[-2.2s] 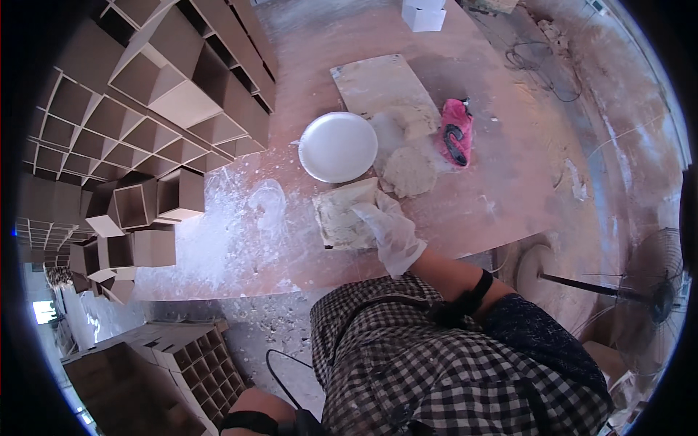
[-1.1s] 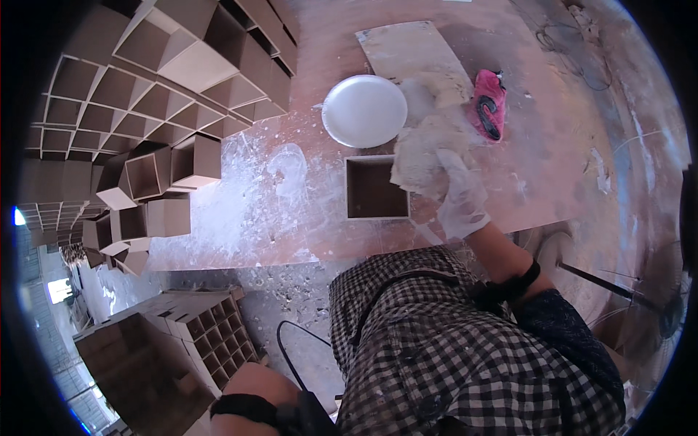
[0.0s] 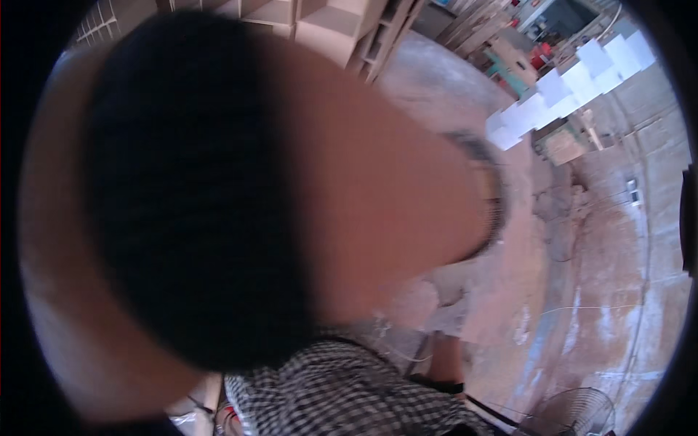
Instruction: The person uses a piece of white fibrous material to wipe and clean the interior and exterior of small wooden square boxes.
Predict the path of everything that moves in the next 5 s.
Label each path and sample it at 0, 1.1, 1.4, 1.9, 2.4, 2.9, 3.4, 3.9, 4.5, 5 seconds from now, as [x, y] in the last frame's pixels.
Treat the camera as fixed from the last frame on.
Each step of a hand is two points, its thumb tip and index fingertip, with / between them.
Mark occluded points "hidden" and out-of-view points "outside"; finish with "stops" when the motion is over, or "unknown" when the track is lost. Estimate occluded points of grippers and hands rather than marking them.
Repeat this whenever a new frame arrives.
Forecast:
white-coated square wooden box: hidden [354, 252] [348, 265] [323, 246] [326, 243] [329, 238] [343, 224] [485, 137] [500, 169] [487, 157]
squarish off-white fibrous pad: hidden [433, 289] [427, 276] [365, 204] [343, 292] [348, 290] [379, 228] [513, 293] [526, 308] [523, 304]
left hand: [396, 214]/[384, 205] [362, 273]/[377, 243] [354, 264]/[356, 246] [307, 248]/[320, 241] [313, 239]/[327, 231] [326, 225]/[336, 222] [356, 240]/[372, 225] [487, 141]/[496, 133] [513, 181]/[504, 153] [491, 162]/[491, 166]
right hand: [463, 289]/[460, 278] [434, 289]/[437, 281] [416, 284]/[424, 271] [362, 222]/[359, 189] [336, 308]/[325, 287] [341, 291]/[337, 266] [371, 250]/[370, 227] [497, 296]/[502, 280] [517, 309]/[521, 302] [520, 317]/[520, 306]

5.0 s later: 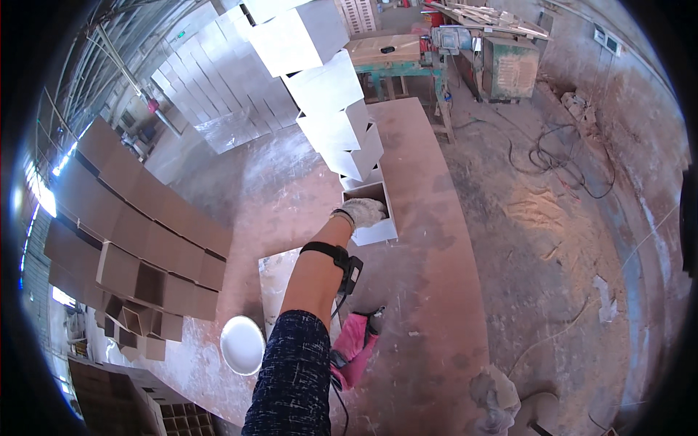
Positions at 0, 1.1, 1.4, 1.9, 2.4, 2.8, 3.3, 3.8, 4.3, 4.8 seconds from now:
brown square wooden box: [119, 270] [119, 270] [119, 270] [119, 270] [119, 270] [119, 270] [125, 259] [156, 332] [232, 401] [237, 416]
squarish off-white fibrous pad: [491, 387] [366, 403] [353, 390] [310, 360] [340, 369] [363, 383] [351, 394] stops
round white fibrous pad: [292, 378] [292, 378] [292, 378] [292, 378] [292, 378] [292, 378] [295, 372] [294, 380] [237, 394] [222, 404]
pink and black cloth: [354, 349] [354, 349] [354, 349] [338, 334] [331, 341] stops
left hand: [375, 218]/[385, 217] [270, 433]/[278, 420] outside/[255, 428] [241, 424]/[245, 417] [213, 394]/[210, 384] [146, 327]/[135, 314] [146, 262]/[143, 257] [158, 354]/[154, 342] [221, 409]/[233, 399] [236, 423]/[250, 411]
right hand: [496, 402]/[495, 385] [390, 395]/[385, 378] [373, 381]/[372, 364] [330, 350]/[326, 337] [361, 362]/[359, 346] [371, 384]/[387, 365] [295, 376]/[309, 356] [306, 382]/[307, 368] [255, 403]/[252, 388] [239, 408]/[230, 395]

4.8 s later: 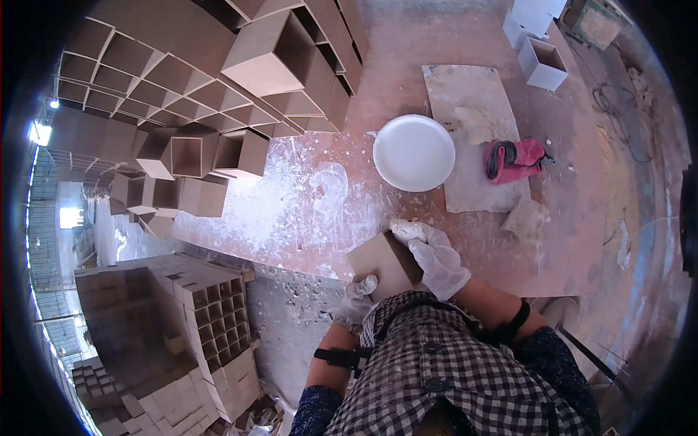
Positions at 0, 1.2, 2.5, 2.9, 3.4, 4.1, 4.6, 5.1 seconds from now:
brown square wooden box: [386, 265] [367, 273] [372, 267] [373, 268] [371, 267] [381, 264] stops
round white fibrous pad: [412, 234] [388, 254] [388, 285] [391, 263] [386, 269] [398, 290] [413, 288] [412, 250]
left hand: [377, 280]/[382, 260] [350, 280]/[363, 264] [356, 283]/[368, 262] [359, 278]/[369, 260] [349, 270]/[370, 252] [353, 262]/[363, 249] stops
right hand: [412, 244]/[397, 227] [384, 260]/[383, 252] [390, 295]/[383, 269] [391, 280]/[388, 257] [388, 276]/[379, 270] [397, 298]/[396, 294] [411, 295]/[407, 295] [410, 253]/[412, 249]

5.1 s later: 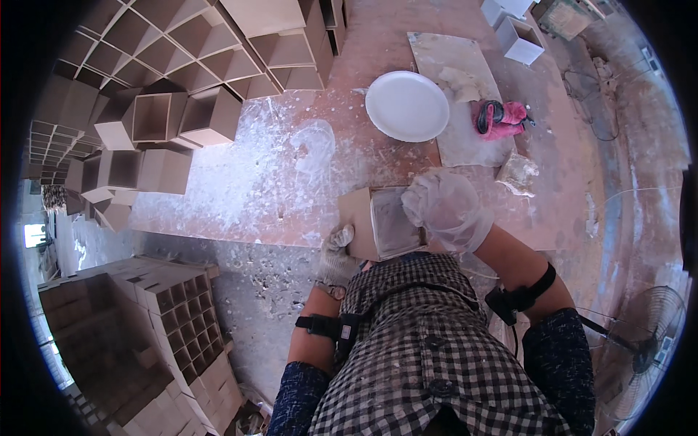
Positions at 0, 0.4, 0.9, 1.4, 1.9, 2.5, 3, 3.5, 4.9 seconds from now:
brown square wooden box: [382, 222] [388, 223] [387, 219] [376, 221] [382, 220] [383, 220] [389, 216] [387, 217] [328, 181]
round white fibrous pad: [420, 201] [424, 245] [478, 193] [401, 189] [417, 221] [392, 194] [428, 169] [431, 208] [437, 216]
left hand: [346, 227]/[356, 212] [357, 228]/[363, 210] [352, 224]/[360, 209] [357, 226]/[365, 209] [354, 225]/[367, 210] [363, 225]/[372, 205] [359, 223]/[367, 207] [353, 227]/[362, 211] [305, 212]/[301, 191]
right hand: [415, 207]/[417, 202] [419, 244]/[420, 242] [474, 205]/[471, 192] [395, 193]/[394, 172] [401, 244]/[392, 217] [393, 209]/[384, 187] [405, 179]/[399, 158] [430, 218]/[423, 193] [434, 254]/[437, 207]

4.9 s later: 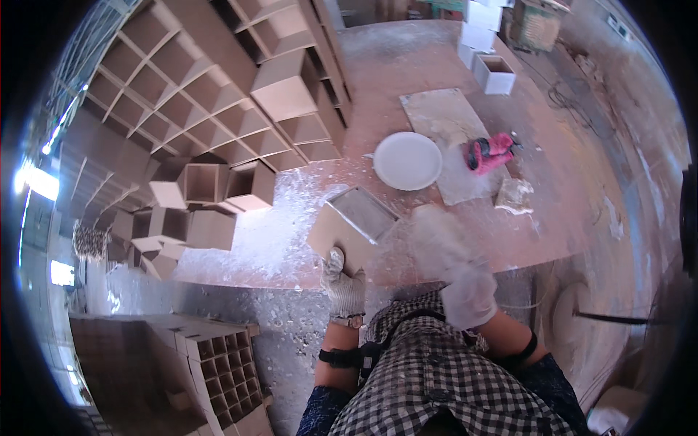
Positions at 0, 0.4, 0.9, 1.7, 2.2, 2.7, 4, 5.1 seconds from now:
brown square wooden box: [352, 227] [325, 230] [310, 232] [394, 214] [394, 219] [398, 218] [367, 232] [366, 234]
round white fibrous pad: [438, 240] [373, 242] [443, 203] [483, 183] [438, 180] [441, 238] [412, 191] [398, 241]
left hand: [336, 251]/[332, 238] [299, 264]/[308, 242] [273, 272]/[291, 248] [406, 237]/[396, 228] [405, 245]/[403, 241] [410, 244]/[407, 241] [388, 262]/[380, 241] [378, 261]/[371, 262]
right hand: [441, 271]/[438, 233] [382, 246]/[377, 214] [440, 206]/[433, 191] [493, 186]/[487, 171] [443, 194]/[432, 178] [442, 234]/[427, 217] [411, 189]/[397, 181] [409, 250]/[394, 238]

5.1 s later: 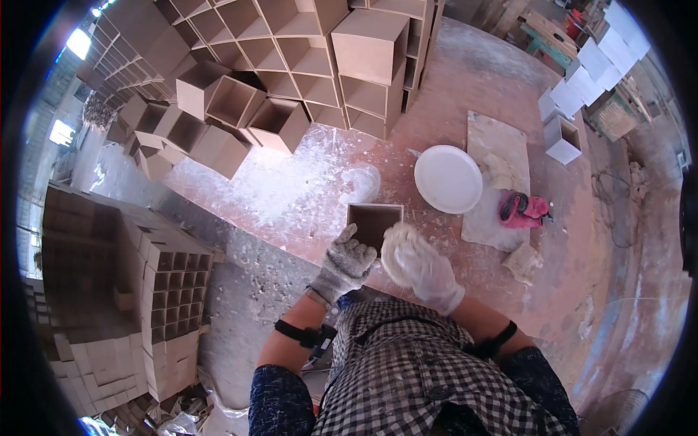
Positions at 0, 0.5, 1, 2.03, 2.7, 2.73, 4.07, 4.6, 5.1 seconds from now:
brown square wooden box: [374, 230] [377, 231] [393, 227] [395, 229] [388, 225] [388, 224] [399, 241] stops
round white fibrous pad: [402, 253] [404, 207] [471, 238] [423, 228] [439, 230] [434, 223] [416, 279] [421, 245] [436, 222]
left hand: [373, 262]/[366, 260] [378, 261]/[371, 256] [427, 261]/[416, 231] [387, 262]/[384, 255] [400, 258]/[392, 249] [403, 257]/[395, 248] [392, 274]/[386, 266] stops
right hand: [408, 266]/[400, 249] [407, 216]/[398, 198] [478, 243]/[469, 225] [427, 247]/[424, 226] [440, 237]/[432, 213] [435, 237]/[429, 214] [421, 293]/[413, 276] [424, 250]/[419, 233] [445, 235]/[439, 212]

